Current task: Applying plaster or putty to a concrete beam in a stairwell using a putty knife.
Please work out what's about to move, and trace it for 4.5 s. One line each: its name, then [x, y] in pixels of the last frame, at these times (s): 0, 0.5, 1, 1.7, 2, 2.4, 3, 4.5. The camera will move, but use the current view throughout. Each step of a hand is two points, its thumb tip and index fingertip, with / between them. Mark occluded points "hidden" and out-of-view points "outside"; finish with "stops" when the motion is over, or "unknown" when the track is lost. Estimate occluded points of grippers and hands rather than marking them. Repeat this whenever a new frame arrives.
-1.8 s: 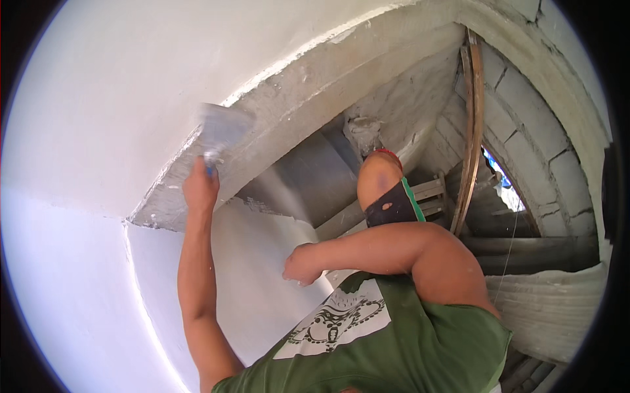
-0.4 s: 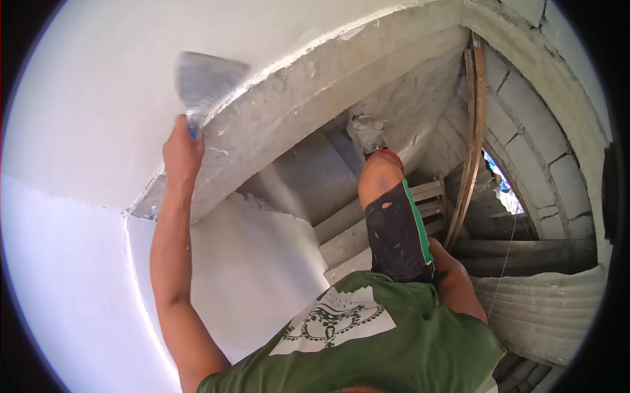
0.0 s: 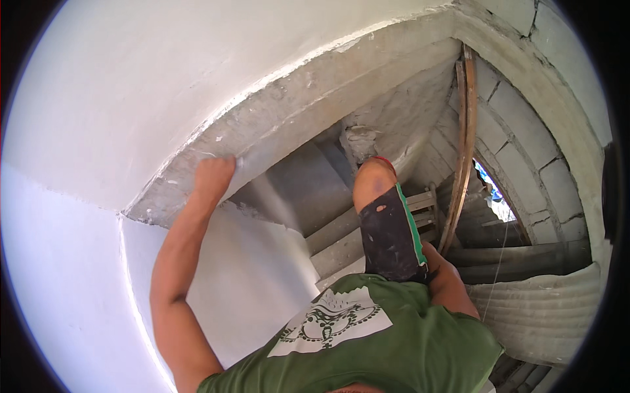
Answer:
wide metal putty knife with blue handle: [246, 159] [224, 117] [243, 114] [255, 122] [257, 116] [244, 85] [248, 89] [246, 94]
left hand: [225, 163]/[221, 153] [225, 151]/[216, 138] [231, 147]/[221, 138] [232, 144]/[222, 140] [237, 141]/[224, 130] [245, 129]/[232, 124] [246, 131]/[233, 126] [247, 134]/[233, 131]

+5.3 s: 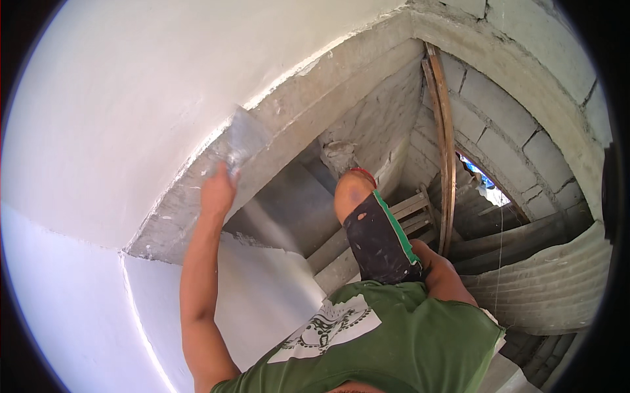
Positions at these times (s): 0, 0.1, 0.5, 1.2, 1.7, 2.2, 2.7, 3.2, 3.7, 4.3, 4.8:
wide metal putty knife with blue handle: [242, 143] [239, 140] [247, 140] [253, 134] [261, 127] [258, 123] [246, 109] [243, 104] [262, 88] [251, 107] [250, 90]
left hand: [229, 167]/[217, 167] [236, 173]/[223, 172] [238, 168]/[224, 169] [243, 159]/[229, 161] [250, 155]/[237, 156] [244, 145]/[230, 141] [245, 147]/[233, 146] [249, 140]/[235, 140] [258, 131]/[244, 129] [255, 142]/[241, 142] [252, 132]/[237, 131]

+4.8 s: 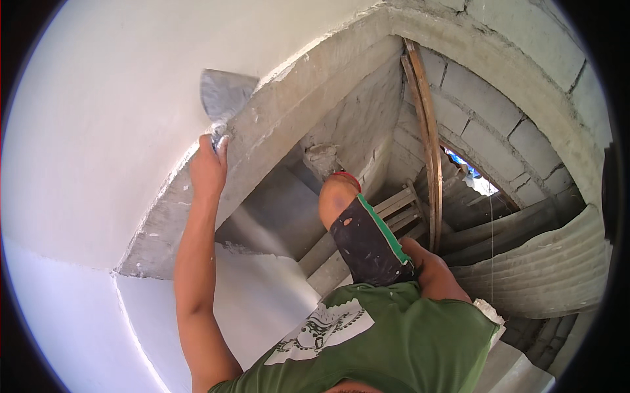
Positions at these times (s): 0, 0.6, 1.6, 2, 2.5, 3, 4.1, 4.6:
wide metal putty knife with blue handle: [224, 101] [235, 98] [237, 97] [254, 120] [269, 101] [282, 98] [225, 128] [215, 127]
left hand: [229, 144]/[215, 144] [244, 139]/[229, 140] [242, 141]/[228, 142] [243, 149]/[229, 148] [253, 127]/[240, 122] [257, 127]/[247, 118] [217, 156]/[203, 153] [213, 172]/[200, 166]

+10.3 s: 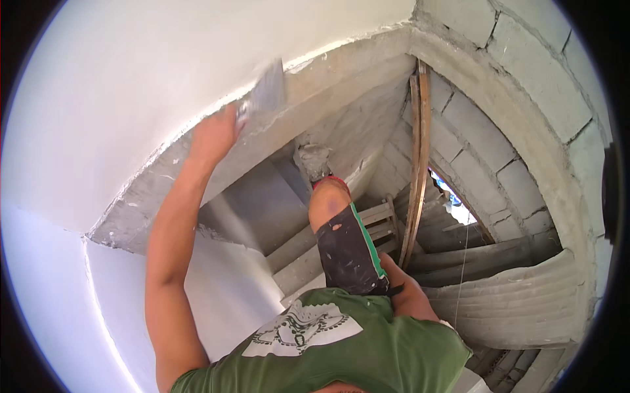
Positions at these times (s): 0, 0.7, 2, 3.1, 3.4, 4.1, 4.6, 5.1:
wide metal putty knife with blue handle: [262, 95] [322, 48] [158, 213] [154, 175] [171, 182] [208, 171] [235, 162] [221, 83]
left hand: [243, 119]/[231, 114] [299, 87]/[291, 81] [161, 239]/[155, 238] [150, 202]/[142, 197] [160, 205]/[151, 203] [222, 204]/[216, 197] [296, 302]/[291, 301] [289, 315]/[286, 318]

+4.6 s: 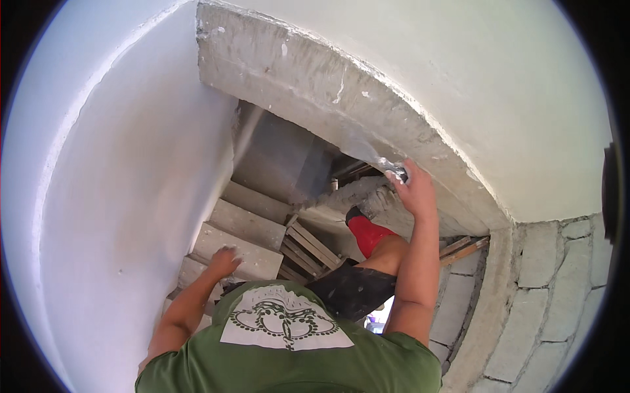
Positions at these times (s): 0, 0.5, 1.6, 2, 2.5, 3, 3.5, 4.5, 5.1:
wide metal putty knife with blue handle: [369, 152] [448, 121] [398, 120] [407, 120] [438, 93] [406, 110] [413, 150] [431, 160] [474, 159]
left hand: [238, 262]/[234, 255] [213, 258]/[207, 256] [185, 392]/outside [155, 367]/outside [244, 376]/[291, 376] outside [244, 258]/[246, 250] [212, 254]/[207, 257] [212, 269]/[205, 268]
right hand: [396, 170]/[408, 160] [430, 152]/[441, 145] [412, 159]/[422, 148] [415, 159]/[426, 143] [419, 145]/[427, 135] [418, 147]/[426, 135] [429, 180]/[438, 167] [447, 180]/[454, 169] [445, 172]/[453, 175]

